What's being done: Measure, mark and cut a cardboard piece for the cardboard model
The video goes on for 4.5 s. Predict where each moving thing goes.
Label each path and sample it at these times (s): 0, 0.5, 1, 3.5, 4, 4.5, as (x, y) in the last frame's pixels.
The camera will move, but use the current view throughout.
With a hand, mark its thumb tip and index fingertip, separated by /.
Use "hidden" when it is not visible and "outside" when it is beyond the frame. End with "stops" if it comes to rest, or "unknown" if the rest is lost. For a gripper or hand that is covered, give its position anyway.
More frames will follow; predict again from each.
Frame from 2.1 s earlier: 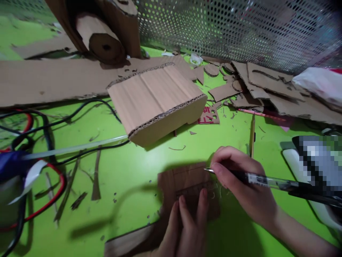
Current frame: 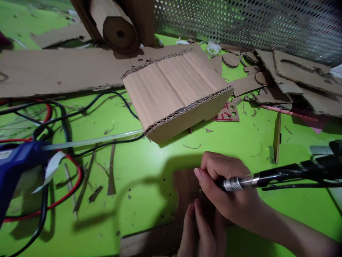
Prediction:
black pen: (259, 179) (259, 180) (259, 180) (262, 168) (279, 207) hidden
flat L-shaped cardboard piece: (185, 198) (185, 198) (185, 198) (189, 197) (193, 190) (190, 195)
right hand: (195, 169)/(224, 190) (196, 170)/(224, 190) (196, 171)/(226, 191) (205, 156)/(226, 180) (241, 189)/(235, 183) unknown

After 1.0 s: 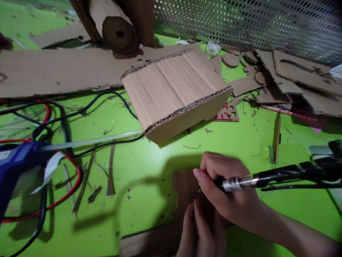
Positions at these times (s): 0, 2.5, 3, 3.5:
black pen: (258, 180) (262, 168) (279, 207) hidden
flat L-shaped cardboard piece: (185, 198) (188, 197) (193, 190) (190, 195)
left hand: (201, 229)/(224, 208) (205, 246)/(219, 204) (202, 241)/(221, 207) (162, 200)/(191, 181)
right hand: (196, 171)/(225, 192) (204, 156)/(225, 180) (241, 189)/(235, 183) unknown

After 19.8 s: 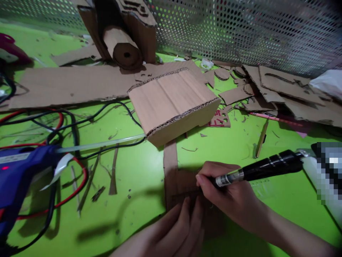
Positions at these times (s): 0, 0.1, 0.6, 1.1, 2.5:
black pen: (246, 173) (247, 172) (258, 167) (278, 178) (312, 237)
clear plastic ruler: (209, 199) (210, 198) (212, 200) (213, 200) (240, 176)
flat L-shaped cardboard piece: (183, 188) (183, 188) (186, 188) (186, 188) outside
left hand: (189, 227)/(207, 205) (190, 224)/(209, 201) (194, 234)/(213, 208) (187, 237)/(198, 214) (150, 246)/(173, 235)
right hand: (197, 175)/(208, 194) (198, 175)/(209, 194) (211, 171)/(226, 192) (228, 164)/(222, 174) (262, 196)/(259, 180)

